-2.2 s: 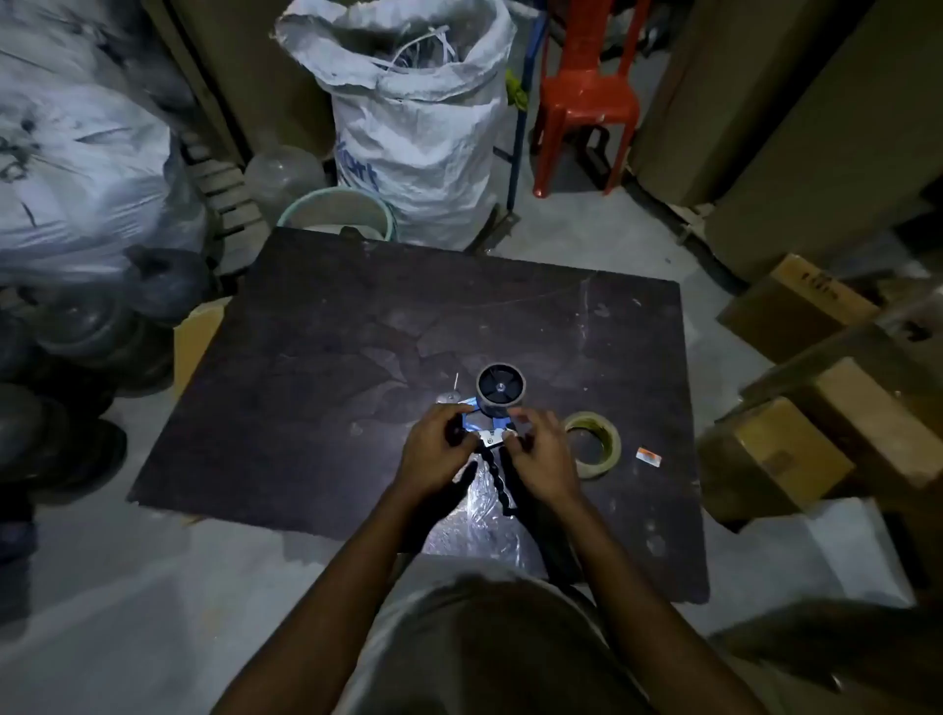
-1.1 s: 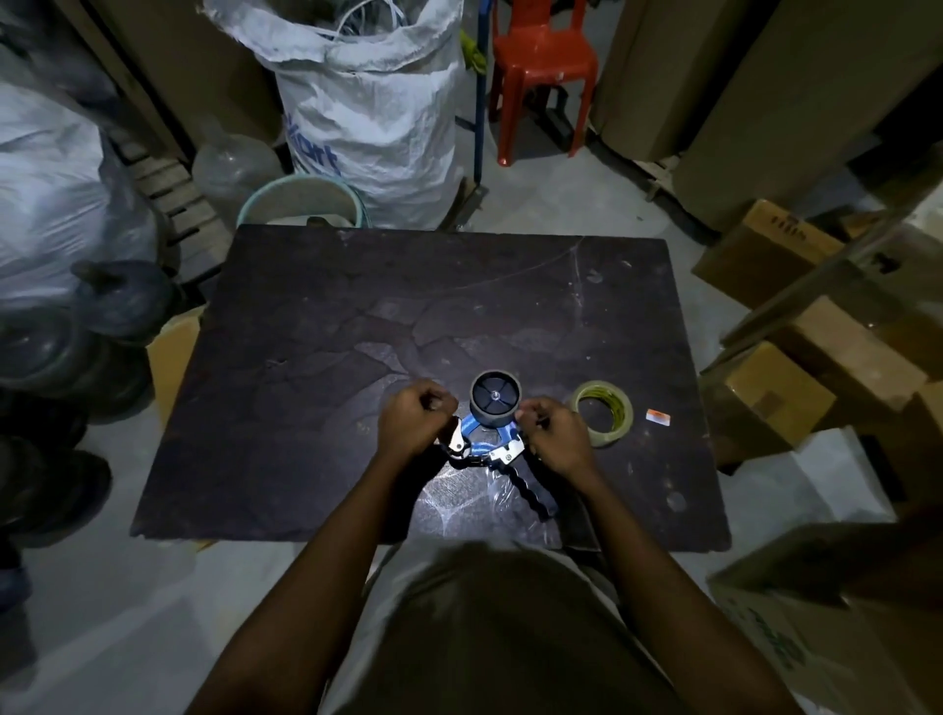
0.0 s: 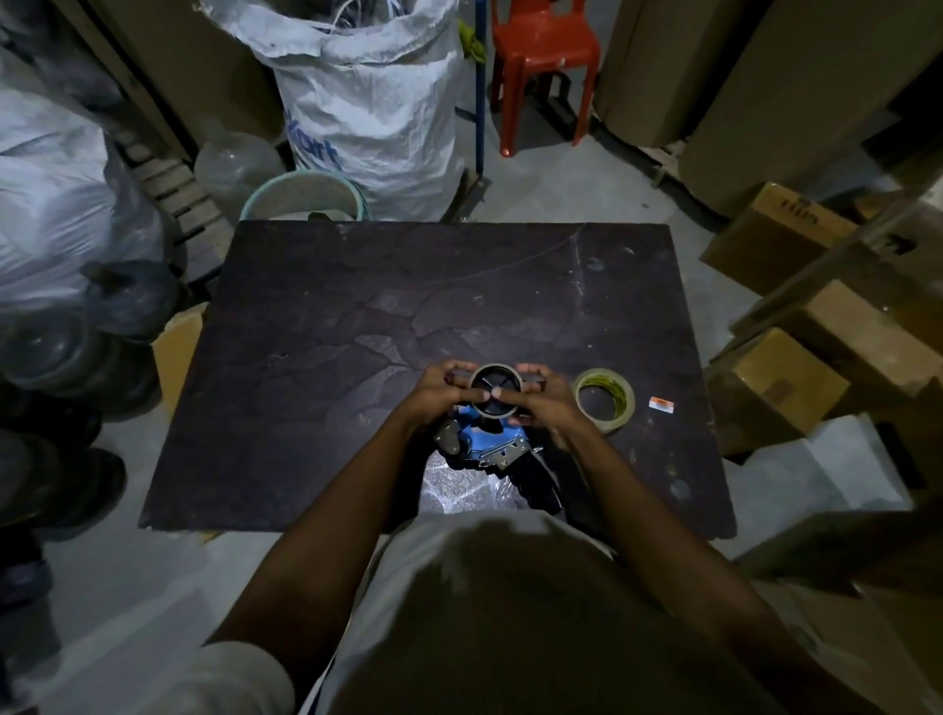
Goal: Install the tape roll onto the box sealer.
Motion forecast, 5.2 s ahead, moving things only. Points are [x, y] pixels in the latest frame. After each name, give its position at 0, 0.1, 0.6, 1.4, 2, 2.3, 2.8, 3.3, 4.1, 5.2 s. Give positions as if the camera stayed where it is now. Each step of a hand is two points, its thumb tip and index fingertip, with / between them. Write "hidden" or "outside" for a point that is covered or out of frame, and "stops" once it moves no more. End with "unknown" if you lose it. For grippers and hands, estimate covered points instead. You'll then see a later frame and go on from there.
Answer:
blue tape dispenser with black handle: [491, 439] [490, 440] [490, 443] [486, 442] [490, 439] [492, 437] [501, 426] [507, 419] [528, 411] [506, 442]
empty cardboard tape core: [495, 389] [495, 390] [492, 393] [488, 393] [495, 388] [497, 387] [502, 354] [581, 340] [591, 320] [591, 320]
yellowish roll of clear tape: [603, 400] [603, 400] [603, 400] [603, 400] [603, 400] [603, 400] [603, 400] [603, 400] [605, 386] [528, 380]
left hand: [487, 400]/[478, 374] [482, 399]/[477, 376] [472, 398]/[476, 383] [469, 396]/[470, 382] [472, 388]/[477, 376] [474, 386]/[477, 373] [479, 347]/[479, 341] [525, 342]/[526, 339] [534, 347]/[533, 346] [512, 381]/[510, 351]
right hand: [495, 395]/[516, 374] [495, 396]/[514, 376] [493, 398]/[512, 377] [482, 397]/[510, 386] [491, 393]/[516, 377] [493, 387]/[519, 373] [507, 360]/[532, 333] [557, 366]/[595, 325] [566, 409]/[585, 373] [515, 381]/[547, 356]

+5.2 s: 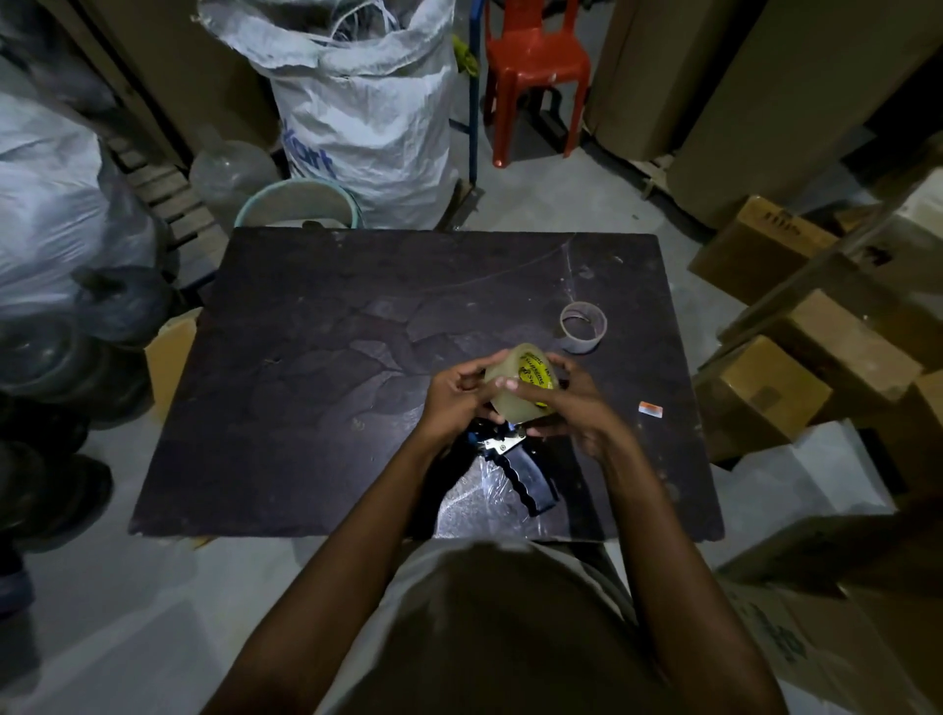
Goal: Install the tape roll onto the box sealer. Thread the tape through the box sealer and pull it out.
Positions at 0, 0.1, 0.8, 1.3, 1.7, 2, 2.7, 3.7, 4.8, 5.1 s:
blue tape dispenser with black handle: [504, 444] [504, 444] [504, 444] [494, 426] [494, 430] [495, 430] [499, 435] [499, 435] [479, 432] [478, 433]
yellowish roll of clear tape: [522, 383] [521, 383] [521, 364] [501, 367] [498, 378] [499, 381] [502, 380] [499, 388] stops
left hand: [505, 384]/[503, 356] [504, 385]/[502, 358] [469, 380]/[482, 378] [461, 385]/[479, 350] [448, 388]/[478, 360] [466, 378]/[480, 356] [485, 393]/[481, 352] [481, 404]/[478, 366] [427, 455]/[443, 430] [423, 470]/[445, 436]
right hand: [508, 385]/[540, 361] [504, 395]/[539, 360] [500, 394]/[537, 336] [488, 405]/[505, 334] [488, 416]/[503, 342] [489, 416]/[502, 343] [511, 404]/[521, 359] [522, 403]/[521, 368] [486, 453]/[474, 445] [489, 468]/[474, 471]

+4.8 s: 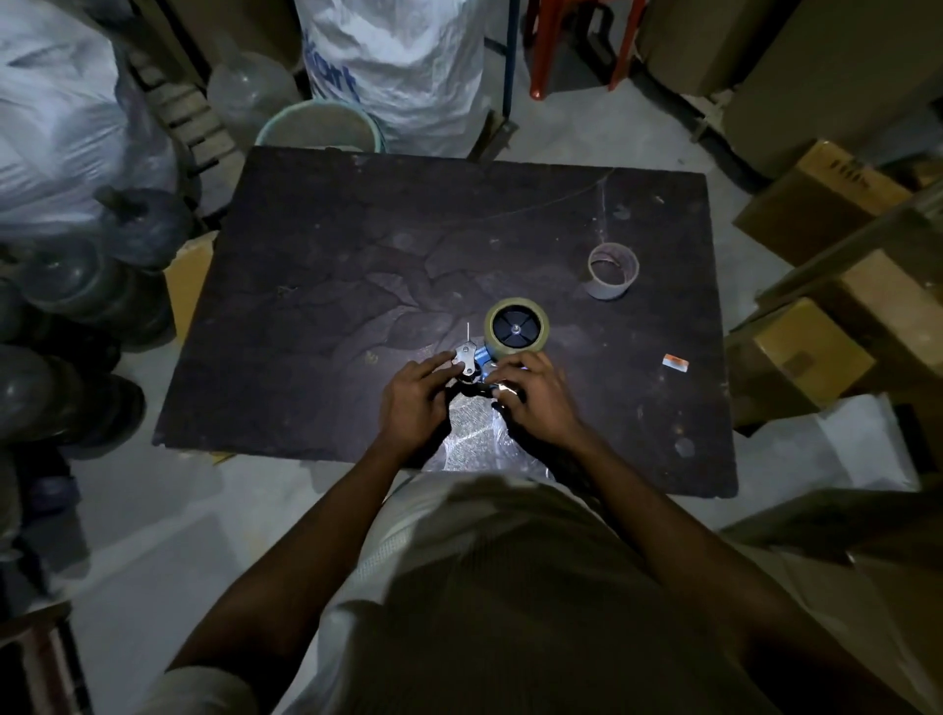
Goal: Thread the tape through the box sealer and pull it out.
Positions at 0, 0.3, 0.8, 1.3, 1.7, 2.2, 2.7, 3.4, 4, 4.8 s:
blue tape dispenser with black handle: [494, 372] [492, 372] [509, 381] [511, 379] [510, 379] [493, 380] [492, 380] [493, 379] [497, 377] [516, 366]
yellowish roll of clear tape: [516, 329] [516, 329] [516, 329] [516, 330] [516, 330] [512, 326] [511, 324] [516, 324] [517, 329] [556, 321]
left hand: [439, 390]/[457, 366] [435, 405]/[459, 373] [442, 365]/[459, 354] [498, 349]/[494, 329] [474, 344]/[494, 324] [464, 338]/[483, 325] [471, 336]/[477, 324] [468, 342]/[473, 330] [488, 374]/[469, 337] [519, 326]/[502, 302]
right hand: [499, 392]/[487, 383] [501, 408]/[486, 410] [550, 364]/[558, 348] [520, 365]/[524, 359] [517, 354]/[532, 337] [494, 352]/[506, 324] [496, 360]/[494, 341] [496, 349]/[494, 345] [511, 370]/[507, 348] [539, 350]/[541, 338]

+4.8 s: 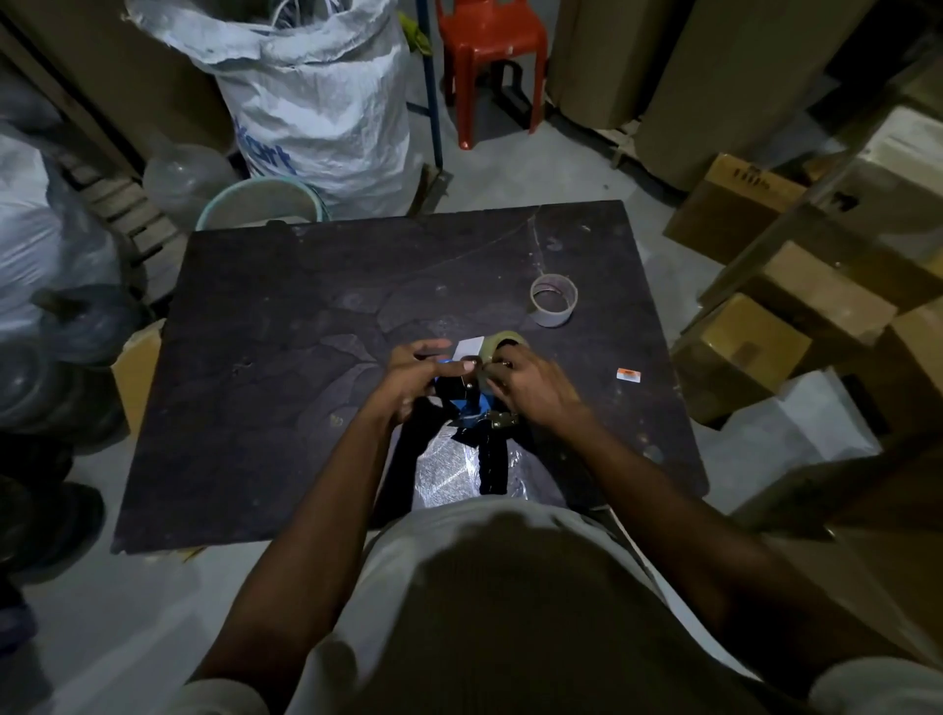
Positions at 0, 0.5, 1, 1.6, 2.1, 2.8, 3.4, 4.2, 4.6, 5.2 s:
yellowish roll of clear tape: [507, 357] [494, 362] [486, 366] [495, 366] stops
left hand: [471, 367]/[453, 347] [444, 380]/[447, 370] [455, 388]/[451, 361] [463, 387]/[461, 382] [465, 384]/[460, 383] [467, 387]/[461, 378] [463, 383]/[466, 380] [465, 377]/[464, 372] [465, 382]/[467, 377] [472, 378]/[466, 376]
right hand: [496, 387]/[496, 374] [489, 397]/[487, 380] [485, 408]/[499, 361] [475, 399]/[503, 360] [476, 393]/[507, 360] [478, 396]/[501, 358] [486, 397]/[506, 360] [482, 393]/[508, 361] [482, 392]/[513, 362] [492, 400]/[511, 365]

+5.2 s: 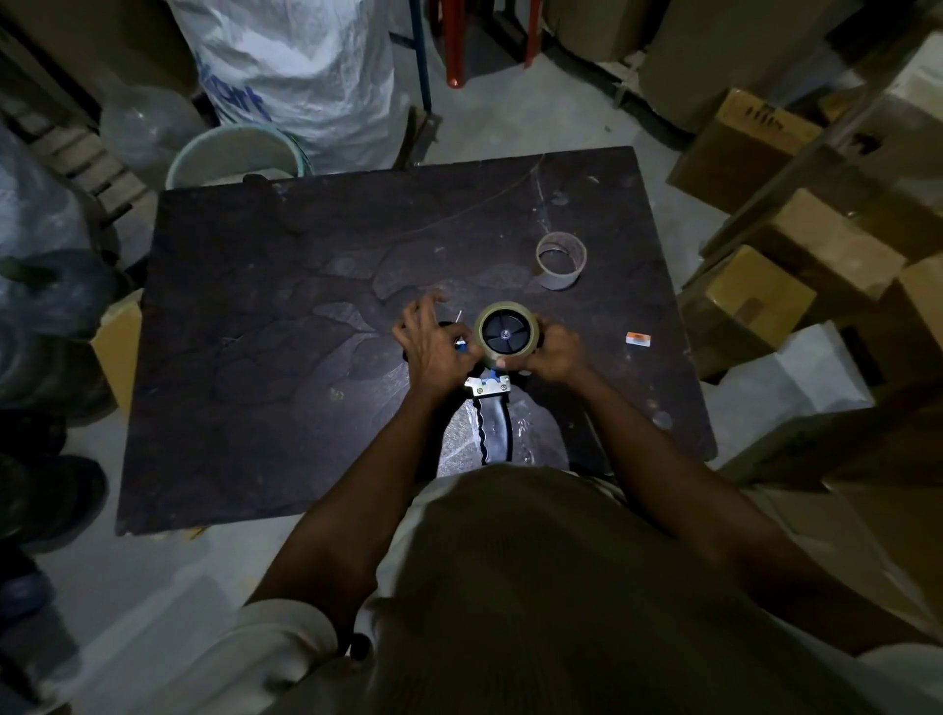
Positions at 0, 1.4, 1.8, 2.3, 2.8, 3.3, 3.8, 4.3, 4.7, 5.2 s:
left hand: [477, 348]/[470, 346] [475, 350]/[469, 344] [475, 347]/[467, 349] [468, 361]/[461, 345] [475, 355]/[465, 350] [474, 354]/[464, 349] [470, 356]/[464, 356] [459, 361]/[458, 367] [458, 370]/[452, 376] [476, 373]/[451, 366]
right hand: [499, 370]/[517, 332] [493, 369]/[514, 331] [493, 368]/[511, 328] [500, 379]/[511, 330] [500, 376]/[518, 334] [495, 365]/[500, 356] [469, 419]/[519, 428] [465, 422]/[512, 432] [472, 411]/[515, 426] [471, 414]/[509, 428]

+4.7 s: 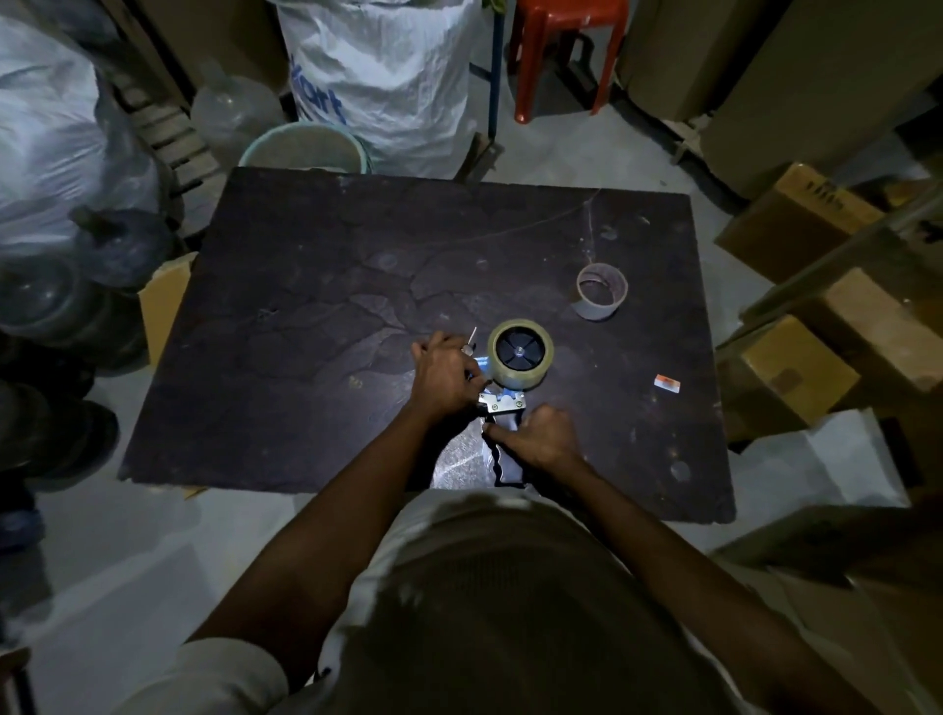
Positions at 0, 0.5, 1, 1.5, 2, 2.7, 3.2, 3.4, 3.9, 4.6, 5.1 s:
blue tape dispenser with black handle: [501, 395] [499, 396] [496, 394] [488, 369] [498, 367] [495, 372] [499, 376] [499, 374] [491, 377] [481, 376] [482, 373]
yellowish roll of clear tape: [520, 352] [520, 352] [520, 352] [487, 321] [509, 321] [510, 327] stops
left hand: [480, 379]/[473, 385] [497, 386]/[473, 375] [490, 378]/[479, 381] [469, 364]/[459, 368] [470, 371]/[467, 371] [455, 393]/[450, 401] [443, 421]/[440, 428] [432, 424]/[430, 434] [422, 413]/[415, 431] [417, 407]/[410, 425] [417, 401]/[412, 421]
right hand: [487, 424]/[528, 446] [485, 426]/[521, 448] [476, 425]/[508, 429] [487, 401]/[521, 390] [498, 391]/[538, 388] [497, 402]/[535, 396] [499, 401]/[531, 396] [502, 400]/[534, 394] [487, 404]/[492, 367] [473, 403]/[485, 381] [471, 396]/[492, 376]

